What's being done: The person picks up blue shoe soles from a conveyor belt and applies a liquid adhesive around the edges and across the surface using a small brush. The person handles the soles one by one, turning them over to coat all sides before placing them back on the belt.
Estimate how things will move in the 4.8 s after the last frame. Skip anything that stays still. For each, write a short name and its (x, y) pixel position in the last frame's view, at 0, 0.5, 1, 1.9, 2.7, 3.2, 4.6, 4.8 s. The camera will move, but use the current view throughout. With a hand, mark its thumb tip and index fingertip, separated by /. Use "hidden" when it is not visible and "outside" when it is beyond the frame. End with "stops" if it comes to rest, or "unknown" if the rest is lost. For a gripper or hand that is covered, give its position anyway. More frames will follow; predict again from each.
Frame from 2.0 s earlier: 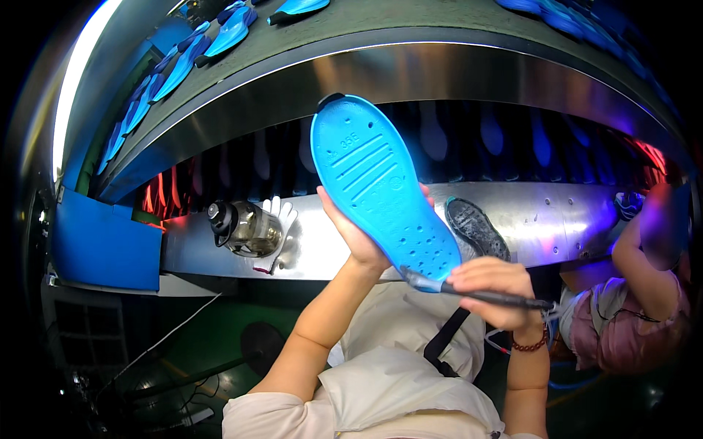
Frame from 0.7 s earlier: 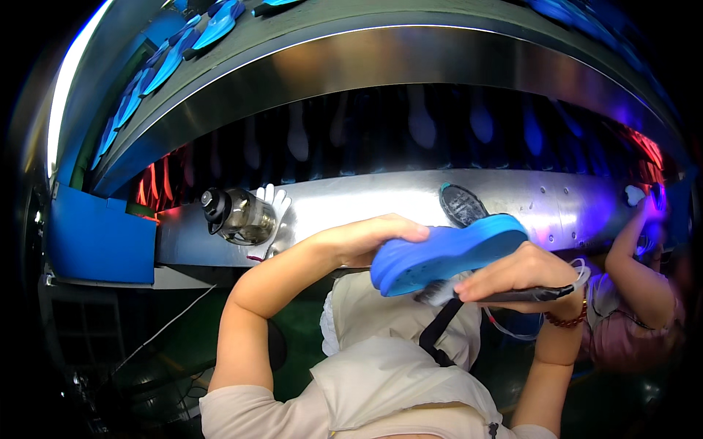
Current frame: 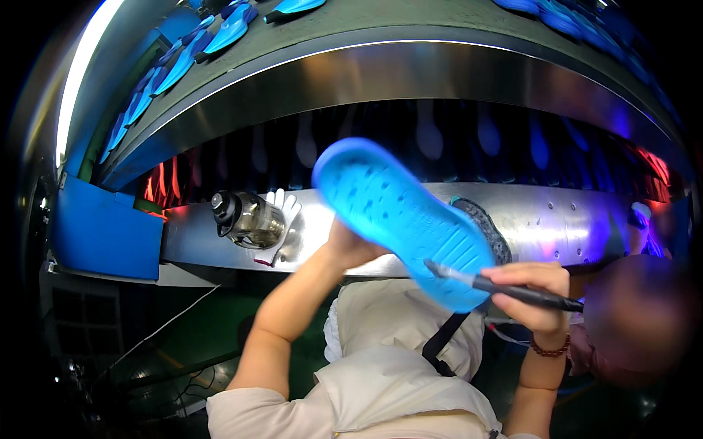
blue shoe sole: (404, 223) (409, 230) (395, 201) (443, 152) (453, 262) (431, 241) (406, 44) outside
black-handled glue brush with tube: (501, 289) (483, 295) (473, 318) (485, 284) (505, 312) (523, 272) (540, 253) (542, 253)
left hand: (352, 190)/(404, 195) (356, 188)/(426, 187) (329, 162)/(415, 155) (371, 168)/(428, 162) (438, 226)/(444, 248) (407, 210)/(418, 227) (336, 34)/(406, 33) outside
right hand: (491, 297)/(487, 275) (456, 303)/(454, 286) (464, 322)/(457, 304) (465, 294)/(462, 275) (489, 309)/(477, 301) (505, 282)/(496, 265) (561, 245)/(542, 236) (558, 243)/(537, 233)

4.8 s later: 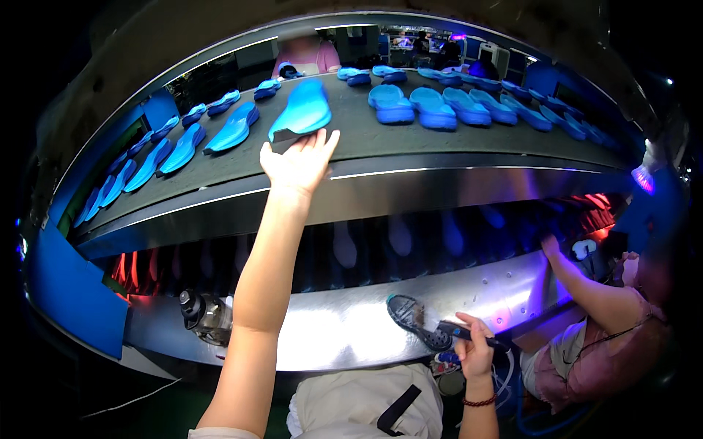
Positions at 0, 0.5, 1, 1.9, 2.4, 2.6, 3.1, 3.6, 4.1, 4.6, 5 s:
blue shoe sole: (391, 104) (396, 101) (456, 105) (381, 313) (392, 326) (394, 330) (371, 333) (389, 338) (360, 305) (355, 291) (413, 292)
black-handled glue brush with tube: (465, 333) (460, 330) (466, 325) (480, 317) (432, 292) (420, 292) (423, 358) (424, 343) (428, 348) (430, 348) (433, 354)
left hand: (273, 133)/(310, 125) (402, 130)/(400, 109) (463, 122)/(445, 122) (366, 318)/(390, 315) (354, 306)/(410, 312) (357, 312)/(404, 311) (334, 316)/(387, 318) (346, 313)/(401, 314) (314, 297)/(378, 287) (308, 285)/(370, 273) (368, 309)/(400, 299)
right hand: (478, 321)/(459, 317) (473, 322)/(457, 320) (470, 317)/(458, 314) (471, 319)/(472, 307) (426, 293)/(424, 285) (405, 293)/(404, 286) (411, 363)/(406, 353) (414, 348)/(409, 336) (418, 357)/(414, 344) (427, 358)/(423, 346) (423, 372)/(417, 358)

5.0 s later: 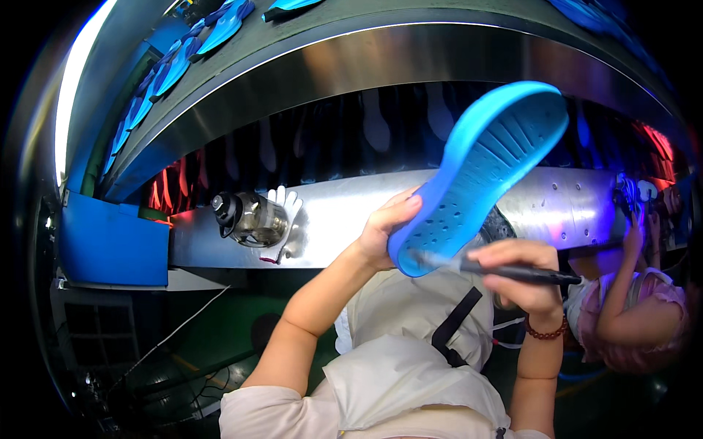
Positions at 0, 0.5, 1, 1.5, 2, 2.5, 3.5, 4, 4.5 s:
blue shoe sole: (477, 178) (458, 258) (431, 235) (417, 210) (401, 201) (429, 161) (478, 222) (451, 248) (454, 214)
black-handled glue brush with tube: (497, 270) (519, 302) (513, 282) (468, 269) (495, 285) (479, 260) (480, 286) (511, 266) (525, 211)
left hand: (416, 198)/(458, 188) (440, 227)/(455, 245) (373, 183)/(408, 204) (375, 175)/(439, 180) (341, 168)/(424, 157) (360, 192)/(428, 171) (441, 193)/(465, 207) (438, 216)/(447, 236) (414, 195)/(442, 204)
right hand: (481, 293)/(477, 273) (500, 308)/(491, 295) (499, 291)/(493, 275) (453, 267)/(450, 253) (467, 305)/(463, 290) (475, 274)/(475, 253) (469, 293)/(462, 279) (500, 277)/(492, 264) (513, 213)/(506, 201)

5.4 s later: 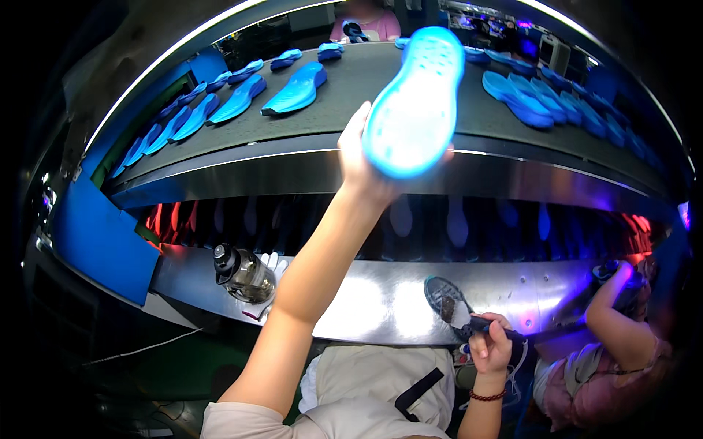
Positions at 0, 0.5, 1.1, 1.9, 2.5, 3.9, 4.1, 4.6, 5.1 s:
blue shoe sole: (417, 104) (367, 86) stops
blue shoe sole: (516, 100) (516, 100) (447, 158) (421, 314) (412, 310) (422, 233) (446, 259) (431, 318) (419, 306)
black-handled glue brush with tube: (484, 326) (489, 320) (502, 320) (465, 282) (444, 317) (453, 320) (452, 355) (466, 359) (481, 323)
left hand: (361, 110)/(410, 103) (517, 86)/(486, 60) (422, 177)/(412, 161) (389, 290)/(442, 303) (374, 277)/(427, 287) (359, 251)/(424, 249) (393, 269)/(429, 268) (407, 303)/(423, 315) (377, 281)/(404, 295)
right hand: (497, 324)/(486, 316) (496, 319)/(491, 308) (502, 322)/(504, 310) (455, 277)/(454, 270) (432, 319)/(431, 306) (450, 330)/(448, 317) (437, 359)/(435, 343) (458, 366)/(448, 356) (469, 340)/(465, 326)

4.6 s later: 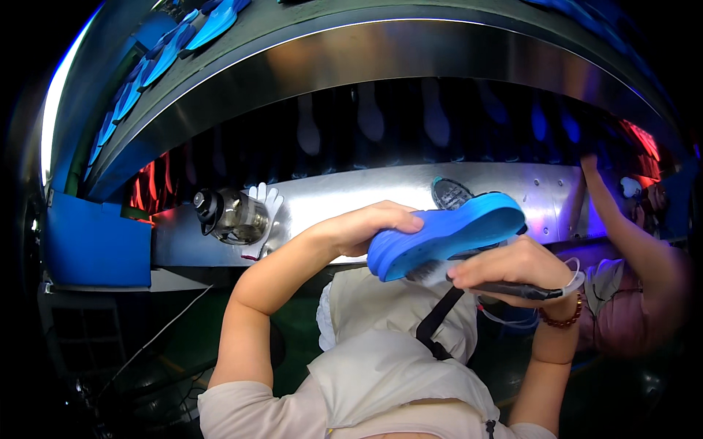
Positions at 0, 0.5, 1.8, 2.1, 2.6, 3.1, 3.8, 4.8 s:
blue shoe sole: (446, 236) (430, 224) (373, 170) (413, 128) (426, 124) (461, 176) (425, 216) outside
black-handled glue brush with tube: (490, 285) (505, 242) (470, 298) (473, 238) (480, 238) (475, 259) (515, 251) (526, 234)
left hand: (416, 219)/(434, 229) (376, 198)/(410, 208) (298, 135)/(385, 116) (339, 158)/(419, 142) (368, 151)/(418, 144) (403, 157)/(443, 173) (397, 193)/(416, 210) outside
right hand: (480, 293)/(470, 282) (492, 262)/(487, 246) (456, 297)/(450, 280) (469, 251)/(464, 230) (466, 260)/(461, 237) (457, 282)/(449, 261) (499, 263)/(487, 243) (522, 233)/(516, 219)

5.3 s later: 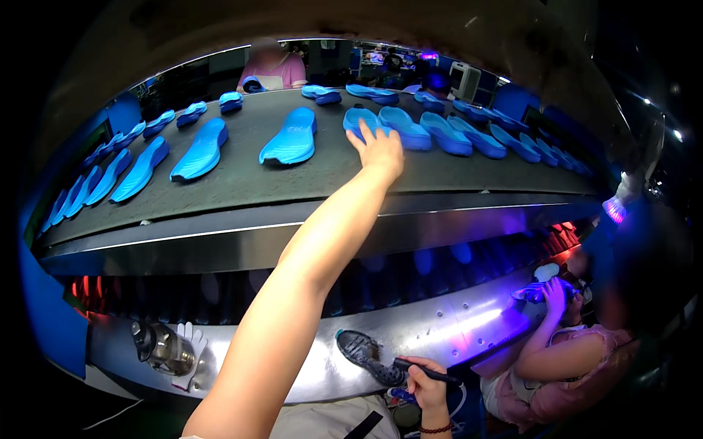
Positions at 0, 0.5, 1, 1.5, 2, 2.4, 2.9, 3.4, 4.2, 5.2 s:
blue shoe sole: (366, 128) (428, 149) (337, 251) (333, 378) (307, 365) (325, 372) (288, 351) (308, 326) (348, 396) (307, 363)
black-handled glue brush with tube: (420, 370) (413, 362) (451, 360) (379, 345) (365, 414) (375, 381) (386, 416) (372, 390) (408, 421) (367, 438)
left hand: (410, 162)/(396, 138) (444, 172)/(426, 168) (297, 312)/(321, 283) (291, 351)/(352, 355) (270, 341)/(325, 344) (281, 344)/(341, 345) (239, 335)/(312, 324) (268, 344)/(327, 331) (326, 377)/(344, 387) (271, 331)/(323, 329)
right hand: (411, 368)/(407, 360) (406, 362)/(406, 350) (449, 362)/(448, 348) (366, 347)/(363, 337) (352, 417)/(345, 408) (355, 396)/(350, 381) (367, 416)/(360, 403) (367, 399)/(361, 386) (390, 426)/(376, 418) (359, 429)/(353, 423)

